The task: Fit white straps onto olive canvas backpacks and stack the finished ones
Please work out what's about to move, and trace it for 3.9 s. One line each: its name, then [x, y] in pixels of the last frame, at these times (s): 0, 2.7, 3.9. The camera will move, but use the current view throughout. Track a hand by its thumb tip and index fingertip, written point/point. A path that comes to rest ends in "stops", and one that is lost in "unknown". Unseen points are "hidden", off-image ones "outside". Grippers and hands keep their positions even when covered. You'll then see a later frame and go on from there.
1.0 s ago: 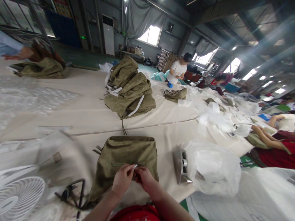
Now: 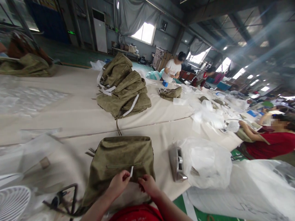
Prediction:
olive canvas backpack: [121, 161] [121, 157] [125, 156]
left hand: [129, 178]/[130, 178] [139, 158]/[141, 154] [110, 166]/[102, 156]
right hand: [137, 178]/[139, 183] [141, 167]/[139, 173] [136, 163]/[137, 167]

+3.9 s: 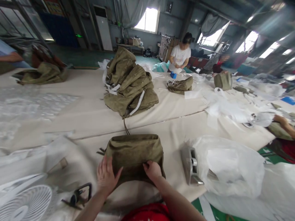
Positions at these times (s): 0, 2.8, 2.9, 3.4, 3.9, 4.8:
olive canvas backpack: [134, 156] [147, 152] [147, 152] [146, 154] [146, 156] [145, 159]
white strap sleeve: hidden [136, 186] [130, 190] [72, 207] [84, 216] outside
left hand: [118, 167]/[110, 157] [136, 176]/[137, 177] [129, 179]/[131, 180] [76, 199]/[75, 205] [92, 212]/[90, 218] outside
right hand: [145, 164]/[147, 167] outside/[132, 219] outside [119, 184]/[122, 189] unknown

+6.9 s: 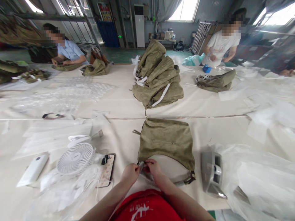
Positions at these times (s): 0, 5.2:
right hand: [147, 164]/[144, 162] [141, 170]/[142, 174]

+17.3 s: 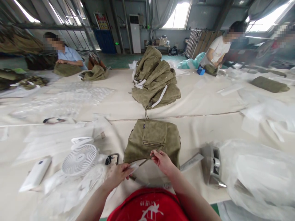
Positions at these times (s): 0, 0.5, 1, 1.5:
white strap sleeve: [126, 169] [133, 168] [141, 163] [145, 159]
right hand: [154, 151]/[152, 153] [154, 151]/[153, 153] [155, 152]/[153, 154] [154, 151]/[157, 157]

